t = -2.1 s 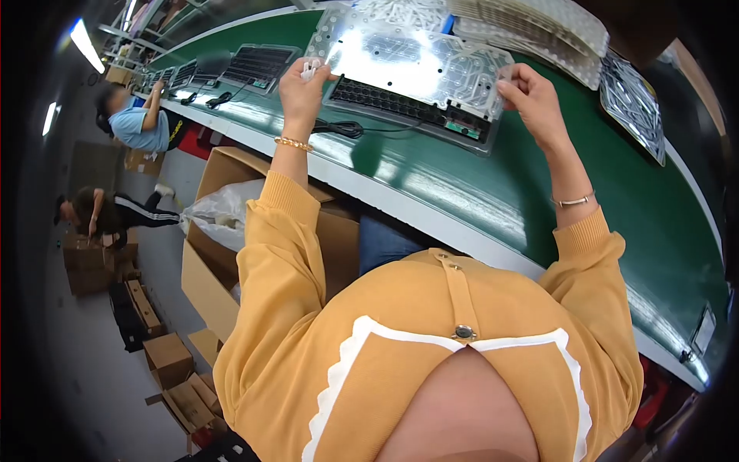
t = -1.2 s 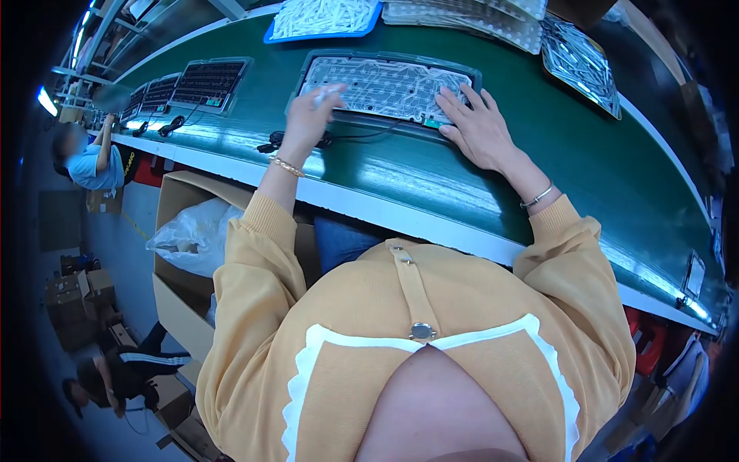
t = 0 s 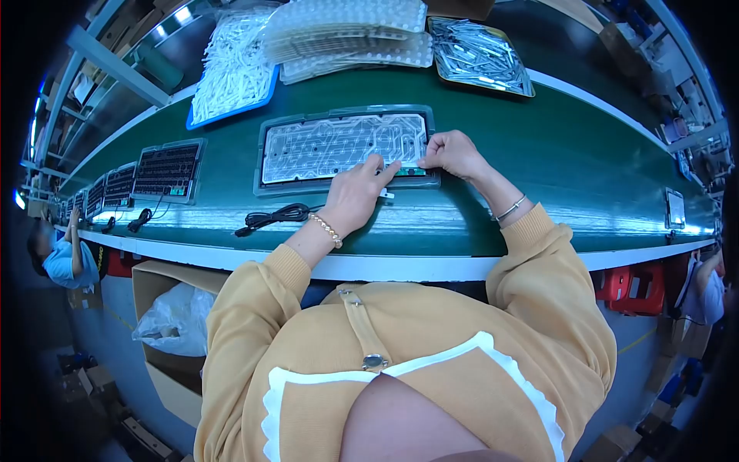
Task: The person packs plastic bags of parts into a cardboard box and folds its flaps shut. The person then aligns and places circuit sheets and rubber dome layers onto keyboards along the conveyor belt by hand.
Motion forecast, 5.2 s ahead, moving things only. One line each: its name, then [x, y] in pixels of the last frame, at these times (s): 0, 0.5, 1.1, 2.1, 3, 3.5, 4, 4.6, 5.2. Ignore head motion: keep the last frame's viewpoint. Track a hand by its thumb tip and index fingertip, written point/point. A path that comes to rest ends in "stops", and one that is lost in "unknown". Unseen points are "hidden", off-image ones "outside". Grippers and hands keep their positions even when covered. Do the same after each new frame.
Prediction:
translucent keyboard circuit sheet: hidden hidden hidden [253, 22] [233, 31] [229, 34] [134, 128] [182, 169] [184, 167]
bunch of small white strips: [386, 194] [388, 194] [283, 186] [213, 190] [184, 193] [166, 162] [115, 169] [145, 192] [157, 181]
left hand: [373, 183]/[398, 164] [371, 181]/[391, 163] [270, 183]/[278, 150] [222, 184]/[223, 185] [191, 185]/[195, 190] [177, 156]/[180, 160] [119, 154]/[123, 154] [155, 190]/[149, 191] [159, 185]/[159, 167]
right hand: [420, 164]/[431, 162] [425, 157]/[437, 153] [432, 49]/[432, 46] [305, 15]/[325, 3] [284, 18]/outside [264, 18]/outside [139, 115]/[143, 113] [203, 162]/[211, 153] [185, 185]/[186, 167]

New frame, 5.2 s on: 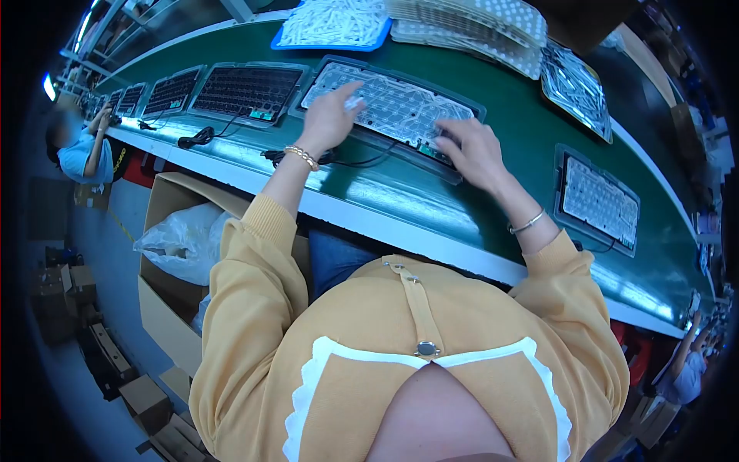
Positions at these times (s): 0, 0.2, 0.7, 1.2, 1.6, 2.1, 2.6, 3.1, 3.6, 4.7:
translucent keyboard circuit sheet: hidden hidden hidden hidden hidden hidden hidden hidden outside [225, 73]
bunch of small white strips: [350, 104] [408, 128] [421, 135] [422, 166] [418, 167] [413, 158] [367, 133] [324, 111] [285, 95] [185, 97]
small white strip: hidden hidden [445, 136] [444, 149] [443, 150] [442, 151] [442, 151] [442, 151] hidden hidden
left hand: [355, 112]/[357, 89] [430, 139]/[435, 115] [443, 137]/[439, 138] [412, 169]/[437, 144] [408, 170]/[432, 142] [395, 158]/[420, 140] [316, 115]/[334, 90] [310, 117]/[327, 94] [291, 99]/[296, 100] [197, 89]/[200, 91]
right hand: [439, 141]/[441, 121] [417, 129]/[422, 131] [459, 133]/[460, 138] [453, 148]/[456, 148] [453, 158]/[464, 158] [519, 82]/[522, 83] [486, 59]/[486, 57] [430, 94]/[435, 99] [386, 13]/[396, 5] [258, 65]/[262, 64]

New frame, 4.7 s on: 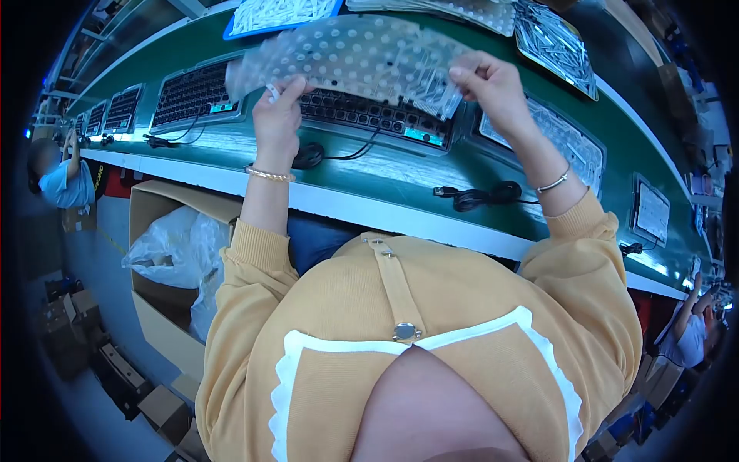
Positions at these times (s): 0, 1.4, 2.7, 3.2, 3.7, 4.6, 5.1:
translucent keyboard circuit sheet: [352, 60] [366, 94] stops
bunch of small white strips: [273, 91] [403, 119] hidden hidden hidden hidden [199, 126]
left hand: [299, 80]/[301, 83] [415, 126]/[417, 119] [282, 114]/[294, 82] [277, 117]/[296, 85] [260, 129]/[279, 100] [220, 135]/[236, 116] [200, 123]/[205, 110]
right hand: [452, 72]/[451, 71] [447, 122]/[454, 127] [450, 15]/[452, 14] [418, 10]/[423, 9] [408, 6]/[417, 4] [431, 88]/[431, 91] outside

